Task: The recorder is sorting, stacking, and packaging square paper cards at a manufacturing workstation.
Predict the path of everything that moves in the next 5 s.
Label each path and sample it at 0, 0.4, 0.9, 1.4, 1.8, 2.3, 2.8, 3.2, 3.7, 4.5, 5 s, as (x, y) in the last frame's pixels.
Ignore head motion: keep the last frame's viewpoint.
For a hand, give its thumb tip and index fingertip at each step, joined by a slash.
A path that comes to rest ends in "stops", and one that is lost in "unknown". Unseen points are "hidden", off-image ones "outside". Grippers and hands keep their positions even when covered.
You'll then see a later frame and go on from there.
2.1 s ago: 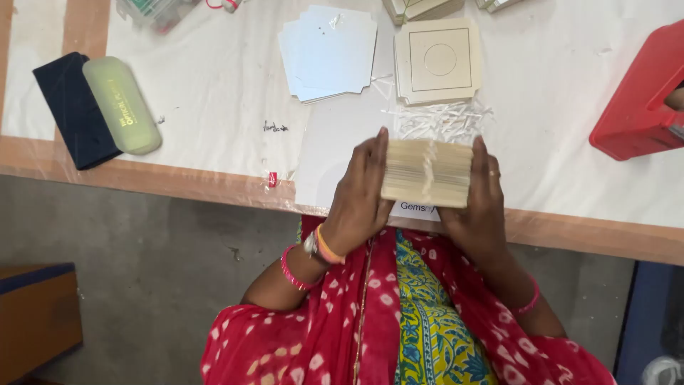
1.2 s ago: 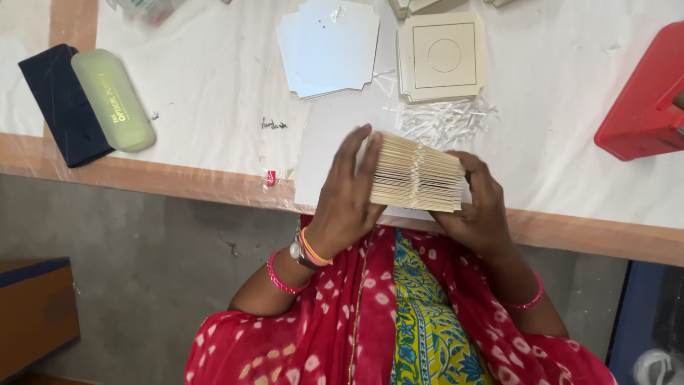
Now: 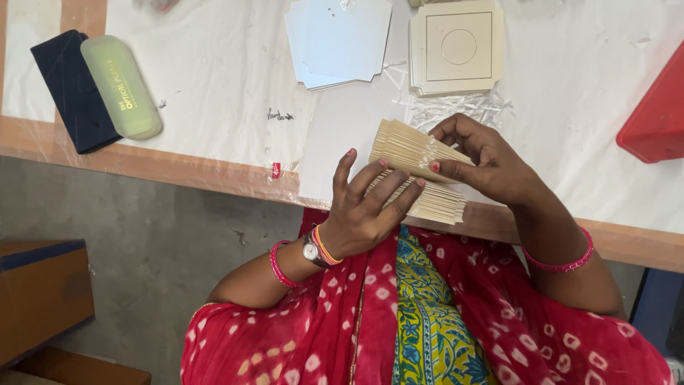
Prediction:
stack of cream square cards: (421, 169) (419, 167) (408, 164) (400, 149) (420, 172) (410, 187) (410, 184) (411, 181) (406, 175) (414, 170) (427, 182)
left hand: (409, 198)/(421, 181) (407, 196)/(417, 173) (389, 212)/(408, 192) (363, 171)/(336, 119) (390, 194)/(370, 144) (392, 200)/(370, 146) (396, 221)/(368, 141) (443, 272)/(418, 164) (376, 195)/(365, 130) (379, 185)/(373, 133) (393, 193)/(390, 150)
right hand: (435, 167)/(432, 144) (423, 172)/(423, 126) (424, 143)/(415, 93) (451, 157)/(464, 118) (433, 203)/(467, 146) (426, 201)/(461, 163) (432, 194)/(451, 168) (426, 198)/(452, 158) (442, 197)/(446, 161) (432, 182)/(445, 149) (430, 195)/(454, 167)

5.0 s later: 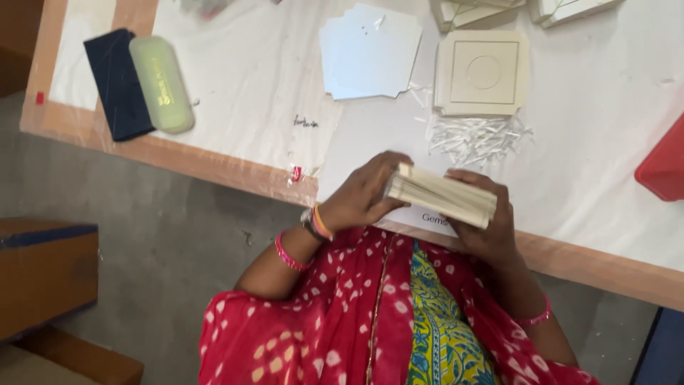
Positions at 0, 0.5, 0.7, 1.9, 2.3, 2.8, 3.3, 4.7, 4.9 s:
stack of cream square cards: (441, 196) (452, 191) (446, 191) (446, 196) (442, 204) (449, 224) (508, 187) (479, 170) (461, 180)
red rubber band: hidden outside hidden hidden hidden hidden (536, 211) (482, 193) (461, 210)
left hand: (408, 204)/(408, 162) outside outside (452, 183)/(463, 176) (435, 186)/(430, 191) (433, 239)/(495, 173) (412, 283)/(444, 239) (405, 191)/(407, 155) (411, 201)/(401, 126)
right hand: (444, 209)/(469, 183) (452, 211)/(480, 183) (451, 211)/(474, 184) (468, 216)/(474, 173) (464, 224)/(467, 180) (461, 235)/(462, 191) (537, 195)/(533, 161) (508, 189)/(495, 162) (472, 203)/(493, 171)

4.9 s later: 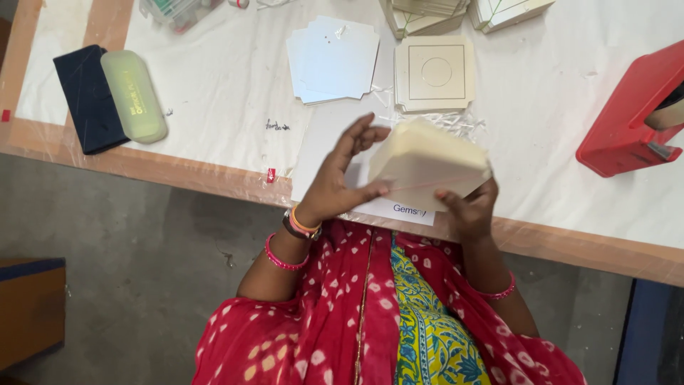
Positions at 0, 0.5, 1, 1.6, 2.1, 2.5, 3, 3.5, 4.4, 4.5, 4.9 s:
stack of cream square cards: (430, 166) (408, 178) (407, 185) (412, 178) (413, 187) (413, 185) (411, 186) (412, 188) (420, 217) (419, 216) (439, 184)
red rubber band: (430, 184) hidden hidden hidden hidden hidden hidden hidden (427, 208) (426, 208) (444, 179)
left hand: (384, 186)/(370, 115) (399, 210)/(368, 128) (423, 236)/(400, 151) (395, 203)/(384, 148) (391, 213)/(377, 161) (390, 210)/(379, 161) (390, 211)/(377, 158) (389, 209)/(381, 170) (385, 208)/(382, 201) (383, 205)/(380, 204) (389, 189)/(377, 170)
right hand: (442, 190)/(459, 159) (415, 207)/(465, 151) (416, 214)/(449, 172) (421, 202)/(456, 164) (420, 209)/(451, 165) (421, 205)/(444, 170) (420, 210)/(452, 166) (423, 210)/(443, 174) (459, 205)/(469, 172) (485, 204)/(468, 172) (477, 202)/(474, 162)

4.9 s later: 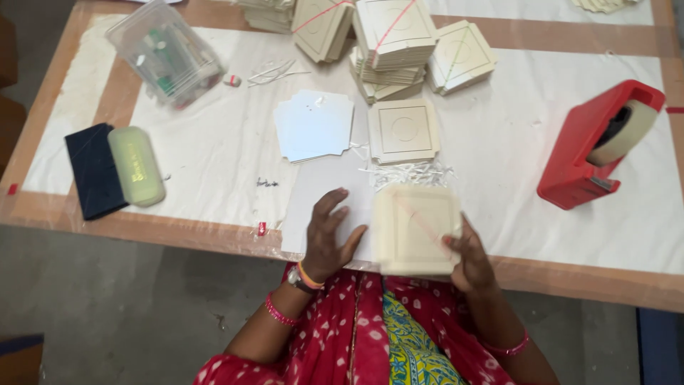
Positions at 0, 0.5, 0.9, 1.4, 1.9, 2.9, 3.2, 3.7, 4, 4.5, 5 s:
stack of cream square cards: (417, 230) (505, 61) (494, 41) (463, 29) (458, 34) stops
red rubber band: (421, 226) (504, 58) (495, 37) (462, 25) (455, 31) stops
left hand: (368, 229)/(354, 210) (363, 230)/(355, 202) (359, 229)/(356, 207) (361, 229)/(359, 214) (360, 227)/(359, 212) (490, 335)/(484, 299) (498, 319)/(497, 286) (494, 327)/(495, 311) (493, 328)/(499, 310) (483, 336)/(486, 318) (481, 326)/(479, 316)
right hand: (447, 239)/(442, 206) (510, 82)/(547, 76) (509, 53)/(529, 61) (483, 41)/(494, 53) (602, 44)/(603, 41) (510, 90)/(527, 87) (517, 86)/(530, 87) (518, 84)/(531, 85) (520, 83)/(532, 83) (518, 84)/(531, 83) (516, 85)/(526, 85)

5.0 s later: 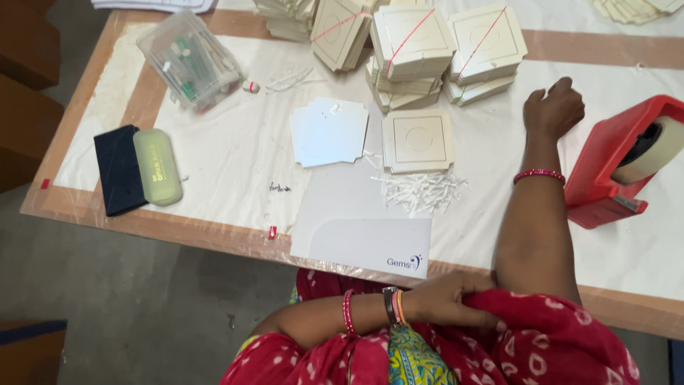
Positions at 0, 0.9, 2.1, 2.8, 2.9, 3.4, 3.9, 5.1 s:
left hand: (496, 337)/(494, 327) (506, 335)/(512, 322) (497, 338)/(500, 338) (274, 90)/(266, 89) (285, 112)/(275, 109) (278, 87)/(279, 109) (268, 74)/(275, 104) (273, 79)/(274, 106)
right hand: (542, 94)/(553, 95) (541, 95)/(552, 95) (539, 97)/(547, 96) (253, 305)/(251, 274) (252, 308)/(246, 286) (286, 300)/(309, 316) (279, 322)/(270, 296) (218, 354)/(216, 340)

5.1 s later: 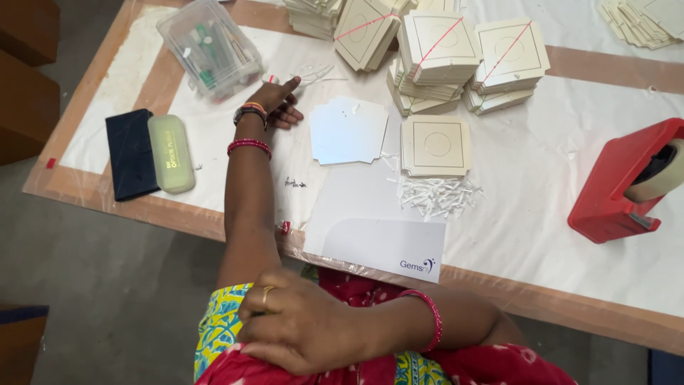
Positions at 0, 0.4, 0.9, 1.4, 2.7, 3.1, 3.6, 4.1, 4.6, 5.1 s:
left hand: (298, 78)/(294, 105) (299, 78)/(295, 103) (295, 86)/(292, 110) (295, 90)/(292, 111) (298, 93)/(294, 110) (297, 89)/(294, 106) (297, 89)/(294, 105) (297, 92)/(294, 106) stops
right hand: (248, 356)/(246, 341) outside/(294, 384) (308, 361)/(306, 362) (316, 357)/(317, 361) (286, 371)/(259, 350) (293, 338)/(275, 319) (291, 326)/(279, 321) (315, 330)/(309, 314) (305, 325)/(297, 296) (305, 313)/(299, 267)

